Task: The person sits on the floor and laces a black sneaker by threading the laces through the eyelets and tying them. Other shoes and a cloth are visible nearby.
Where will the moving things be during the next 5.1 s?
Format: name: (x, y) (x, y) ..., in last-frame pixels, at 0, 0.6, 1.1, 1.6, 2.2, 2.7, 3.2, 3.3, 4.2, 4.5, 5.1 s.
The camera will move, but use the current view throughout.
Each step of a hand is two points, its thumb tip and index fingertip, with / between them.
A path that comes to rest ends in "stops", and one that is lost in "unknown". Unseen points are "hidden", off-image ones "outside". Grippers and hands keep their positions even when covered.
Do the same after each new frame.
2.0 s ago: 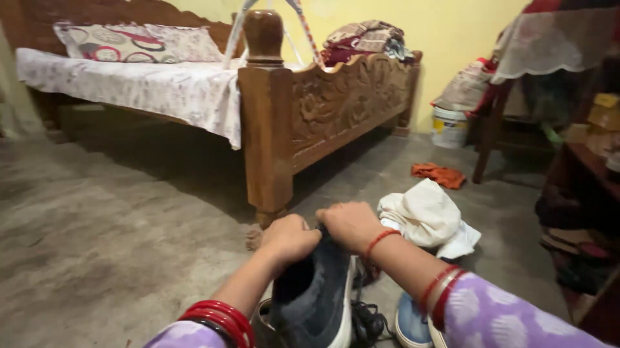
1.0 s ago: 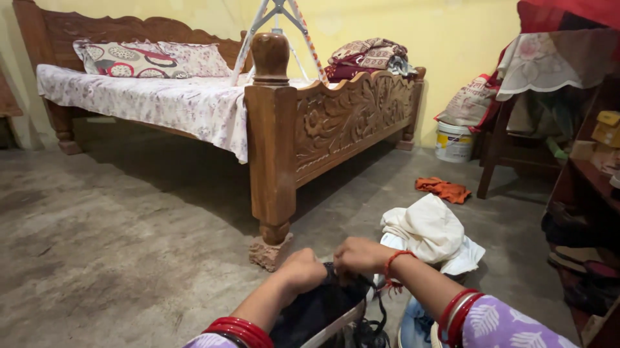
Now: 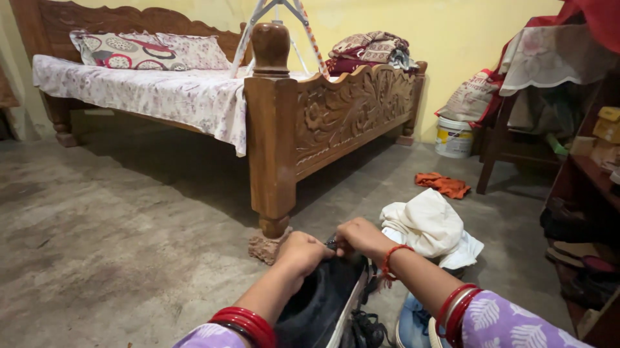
black sneaker with white sole: (326, 295) (310, 264) (350, 286) (330, 276) (307, 283) (298, 273) (313, 268) (314, 268) (306, 256) (309, 291) (321, 280)
left hand: (332, 254)/(325, 259) (313, 246)/(311, 238) (340, 256)/(337, 254) (331, 248)/(335, 248) (319, 239)/(308, 233) (302, 239)/(296, 231) (320, 239)/(310, 234) (326, 241)/(317, 237) (300, 225)/(273, 214) (316, 254)/(311, 238) (306, 239)/(304, 226)
right hand: (341, 232)/(339, 246) (334, 236)/(338, 248) (347, 254)/(340, 257) (344, 244)/(346, 244) (334, 243)/(340, 245) (343, 222)/(347, 228) (336, 267)/(331, 245) (337, 263)/(340, 246) (323, 263)/(317, 249) (348, 260)/(346, 254) (340, 264)/(339, 256)

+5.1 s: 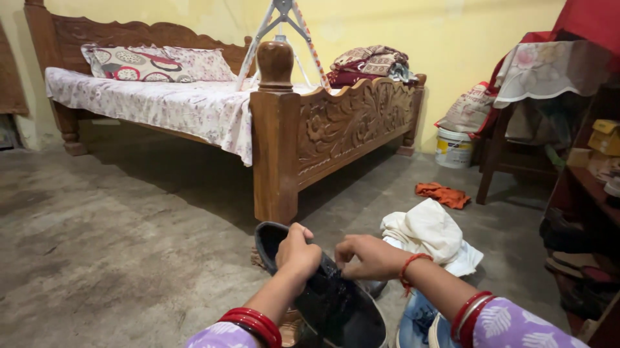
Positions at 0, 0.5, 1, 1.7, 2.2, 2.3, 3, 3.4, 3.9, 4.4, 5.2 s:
black sneaker with white sole: (325, 292) (307, 273) (325, 280) (331, 299) (310, 276) (308, 278) (327, 292) (322, 277) (305, 277) (330, 294) (324, 282)
left hand: (310, 251)/(308, 238) (293, 241)/(297, 232) (316, 240)/(317, 234) (315, 251)/(314, 241) (300, 240)/(300, 232) (298, 240)/(297, 232) (310, 243)/(309, 235) (300, 237)/(292, 226) (296, 233)/(290, 226) (310, 238)/(303, 230) (307, 234)/(311, 237)
right hand: (343, 276)/(343, 268) (327, 303)/(329, 311) (336, 241)/(343, 245) (333, 267)/(328, 256) (333, 279)/(339, 277) (330, 264)/(339, 268) (330, 215)/(327, 206) (342, 256)/(345, 248) (327, 282)/(319, 279) (325, 262)/(325, 251) (331, 235)/(328, 230)

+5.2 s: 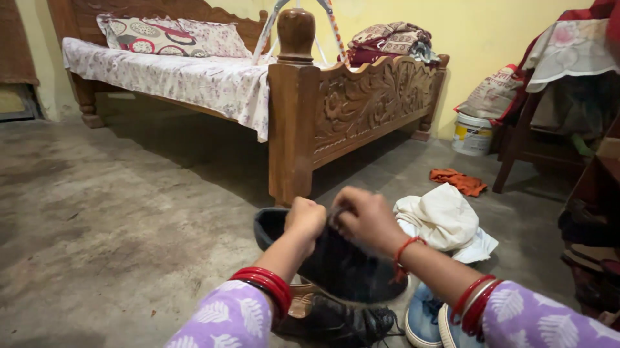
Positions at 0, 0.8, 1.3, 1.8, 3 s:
black sneaker with white sole: (334, 259) (346, 325) (324, 290) (325, 251) (342, 223)
left hand: (318, 211)/(322, 215) (341, 265)/(331, 263) (307, 240)/(299, 247) (304, 205)/(304, 217) (331, 235)/(319, 217)
right hand: (343, 213)/(340, 208) (352, 240)/(349, 226) (341, 278)/(345, 274) (348, 242)/(350, 240) (353, 209)/(348, 204)

